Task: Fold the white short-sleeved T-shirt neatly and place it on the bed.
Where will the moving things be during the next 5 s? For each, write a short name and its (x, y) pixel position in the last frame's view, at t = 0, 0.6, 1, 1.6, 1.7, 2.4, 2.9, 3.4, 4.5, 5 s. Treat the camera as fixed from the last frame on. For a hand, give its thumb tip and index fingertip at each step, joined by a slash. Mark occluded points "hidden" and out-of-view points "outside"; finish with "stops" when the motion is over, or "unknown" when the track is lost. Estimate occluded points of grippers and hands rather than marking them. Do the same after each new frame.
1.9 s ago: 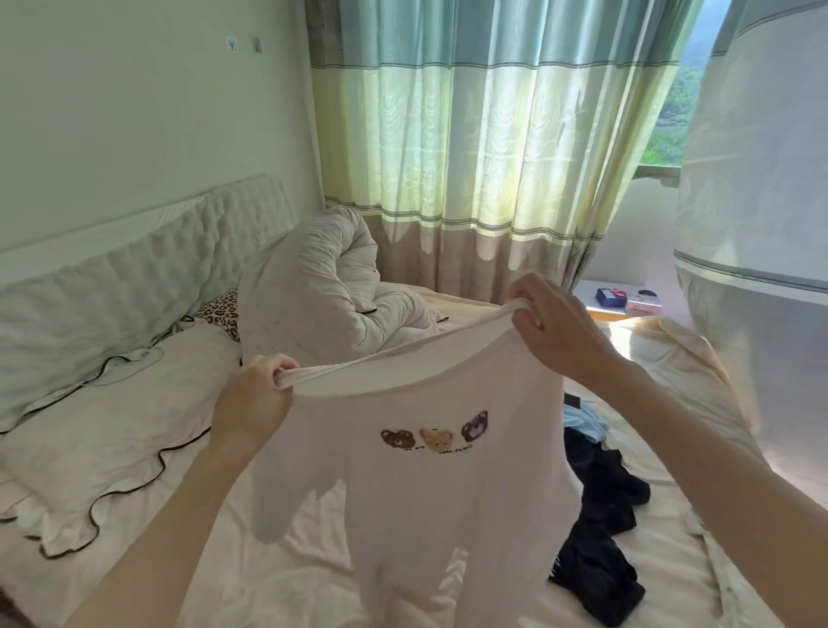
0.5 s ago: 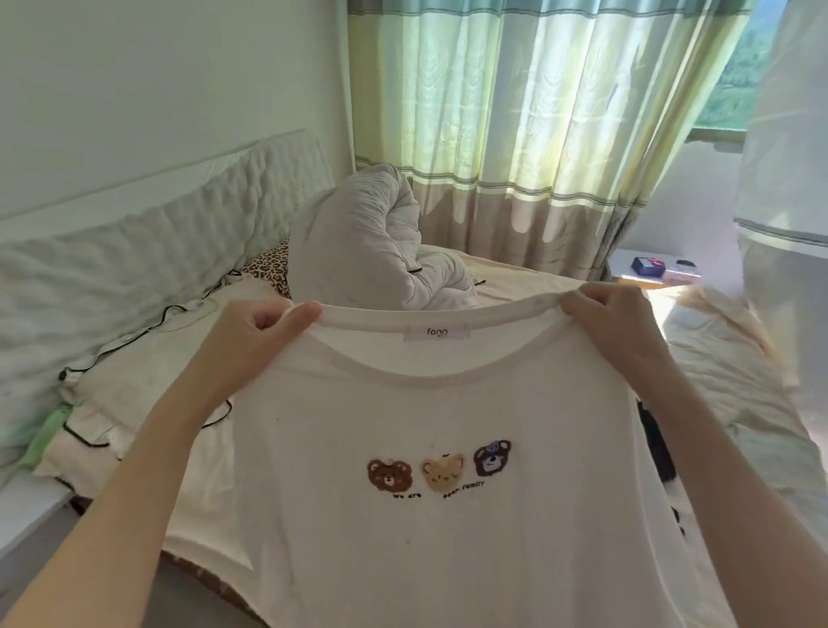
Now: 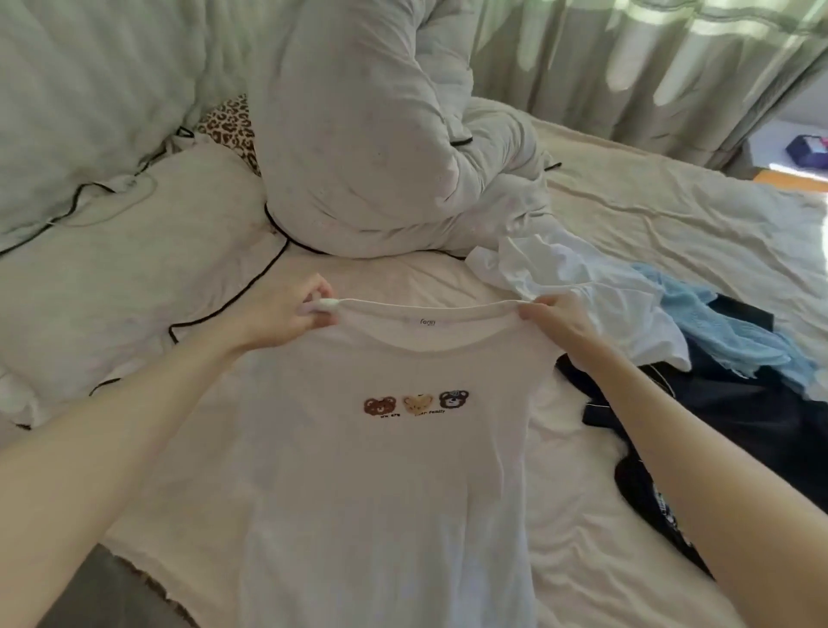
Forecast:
white T-shirt with bear print: (401, 486) (396, 460) (390, 478) (375, 473) (378, 469) (352, 446) (351, 443) (359, 446) (398, 474) (398, 475)
left hand: (336, 314)/(328, 307) (359, 402)/(356, 383) (327, 419)/(330, 393) (210, 376)/(204, 383) (201, 396)/(194, 407) (263, 351)/(257, 357) (208, 327)/(205, 336) (190, 398)/(184, 403) (369, 465)/(371, 432) (371, 463)/(370, 432)
right hand: (518, 307)/(523, 325) (428, 398)/(437, 374) (418, 517)/(426, 485) (318, 483)/(334, 449) (317, 484)/(332, 451) (233, 413)/(226, 414) (197, 431)/(201, 406) (289, 439)/(298, 424) (545, 397)/(548, 398) (538, 414)/(548, 394)

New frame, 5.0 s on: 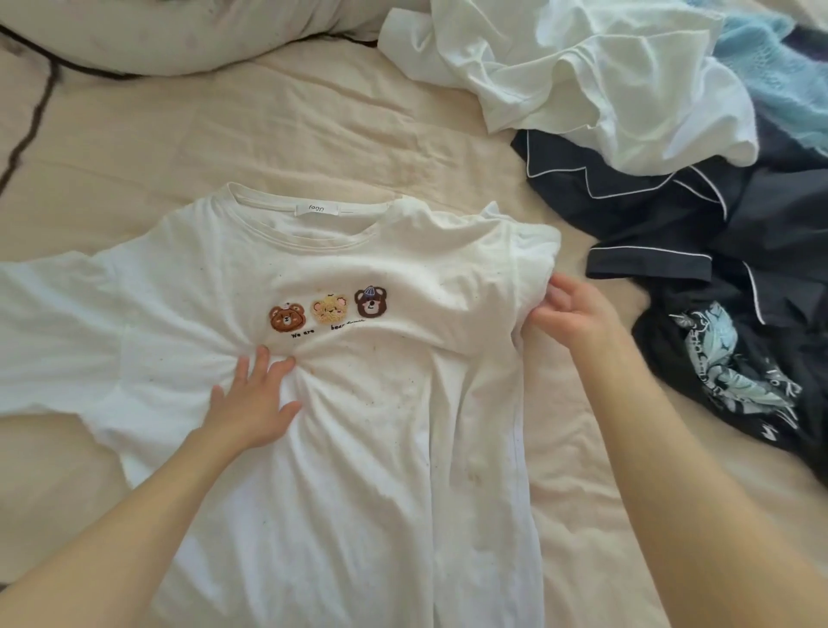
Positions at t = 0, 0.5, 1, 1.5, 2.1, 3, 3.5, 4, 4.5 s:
white T-shirt with bear print: (330, 414) (333, 419) (332, 420) (330, 431) (326, 443) (330, 492) (336, 484) (311, 493) (297, 458)
left hand: (296, 397)/(288, 354) (296, 396)/(284, 355) (313, 422)/(290, 378) (267, 581)/(277, 538) (192, 622)/outside outside outside outside/(20, 475) (11, 359)/(15, 346)
right hand: (527, 283)/(542, 248) (614, 292)/(634, 321) (711, 344)/(734, 320) (518, 594)/(534, 584) outside outside outside/(591, 607) (166, 543)/(192, 475) (160, 391)/(169, 388)

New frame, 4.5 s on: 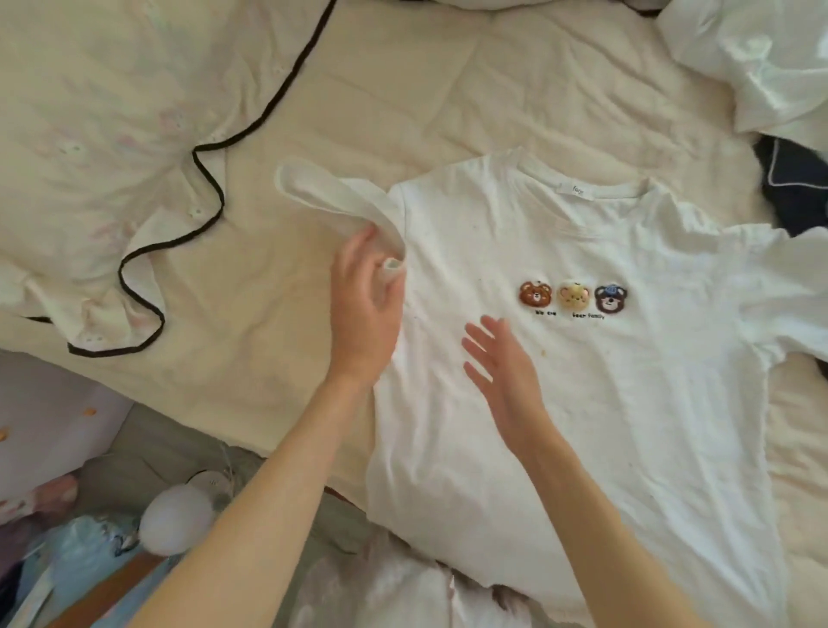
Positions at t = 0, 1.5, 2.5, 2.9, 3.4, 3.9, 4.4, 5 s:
white T-shirt with bear print: (576, 395) (573, 389) (578, 398) (597, 398) (609, 386) (605, 384) (582, 395) (577, 399)
left hand: (396, 269)/(393, 258) (393, 351)/(391, 318) (573, 360)/(560, 333) (622, 277)/(603, 262) (741, 218)/(727, 239) (708, 227)/(677, 235) (594, 346)/(594, 309) (389, 457)/(354, 433)
right hand: (492, 319)/(473, 316) (511, 375)/(519, 331) outside (682, 420)/(678, 401) (733, 372)/(735, 370) (719, 369)/(710, 370) (700, 440)/(703, 423) (587, 546)/(592, 503)

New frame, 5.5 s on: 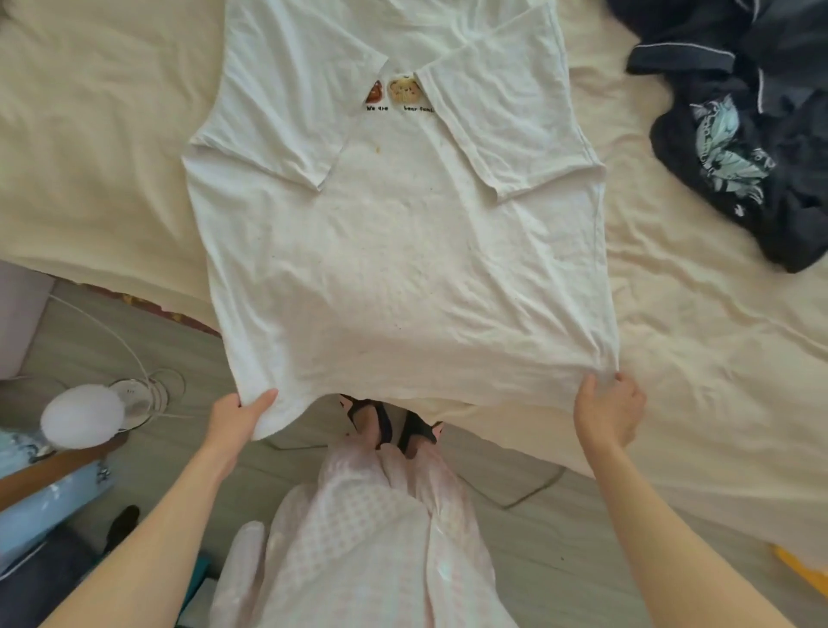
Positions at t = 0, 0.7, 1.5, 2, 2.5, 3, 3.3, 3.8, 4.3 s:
white T-shirt with bear print: (401, 194) (417, 218) (429, 101) (401, 54) (407, 94) (408, 74) (405, 62) (403, 61) (408, 111)
left hand: (273, 389)/(266, 389) (228, 437)/(226, 425) (101, 76)/(92, 64) outside outside (272, 41)/(263, 10) (223, 81)/(196, 59) (185, 153)/(181, 148) (219, 159)/(208, 169)
right hand: (593, 376)/(622, 376) (596, 397)/(599, 394) (738, 113)/(739, 119) outside outside (462, 75)/(466, 41) (567, 105)/(595, 87) (617, 161)/(622, 158) (542, 152)/(563, 128)

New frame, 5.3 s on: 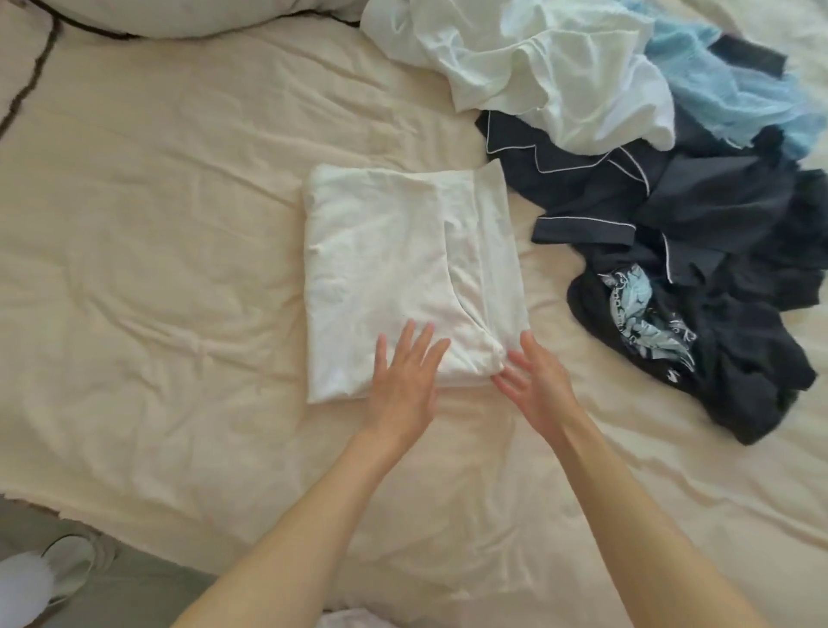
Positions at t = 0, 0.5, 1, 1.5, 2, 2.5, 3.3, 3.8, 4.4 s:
white T-shirt with bear print: (408, 281) (426, 280) (429, 287) (435, 311) (449, 392) (441, 348) (438, 347) (438, 351) (448, 445)
left hand: (425, 382)/(441, 336) (350, 407)/(373, 356) (333, 413)/(361, 372) (326, 435)/(348, 408) (328, 426)/(344, 414) (420, 371)/(420, 335) (375, 348)/(354, 308) (370, 349)/(346, 310) (359, 433)/(327, 383)
right hand: (519, 329)/(508, 339) (521, 328)/(531, 340) (529, 364)/(529, 363) (518, 390)/(516, 387) (579, 429)/(583, 442) (463, 365)/(468, 324) (499, 352)/(525, 317) (500, 346)/(545, 308) (535, 453)/(549, 423)

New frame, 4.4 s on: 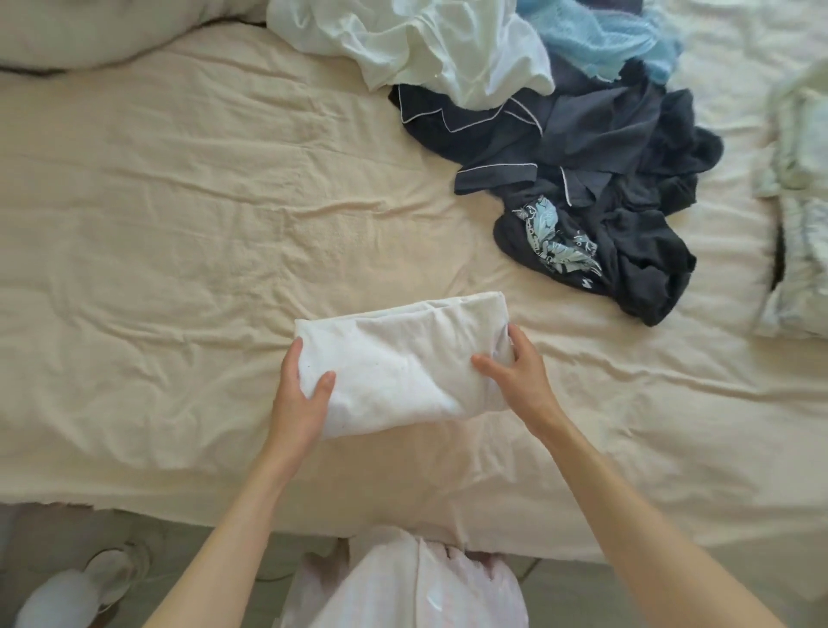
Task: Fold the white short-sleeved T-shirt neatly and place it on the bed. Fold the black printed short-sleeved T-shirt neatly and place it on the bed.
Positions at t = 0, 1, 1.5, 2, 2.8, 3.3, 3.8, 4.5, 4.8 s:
white T-shirt with bear print: (404, 365) outside outside outside outside outside outside outside outside
left hand: (329, 370)/(295, 336) outside outside outside outside outside outside outside outside
right hand: (474, 357)/(482, 332) outside outside outside outside outside outside outside outside

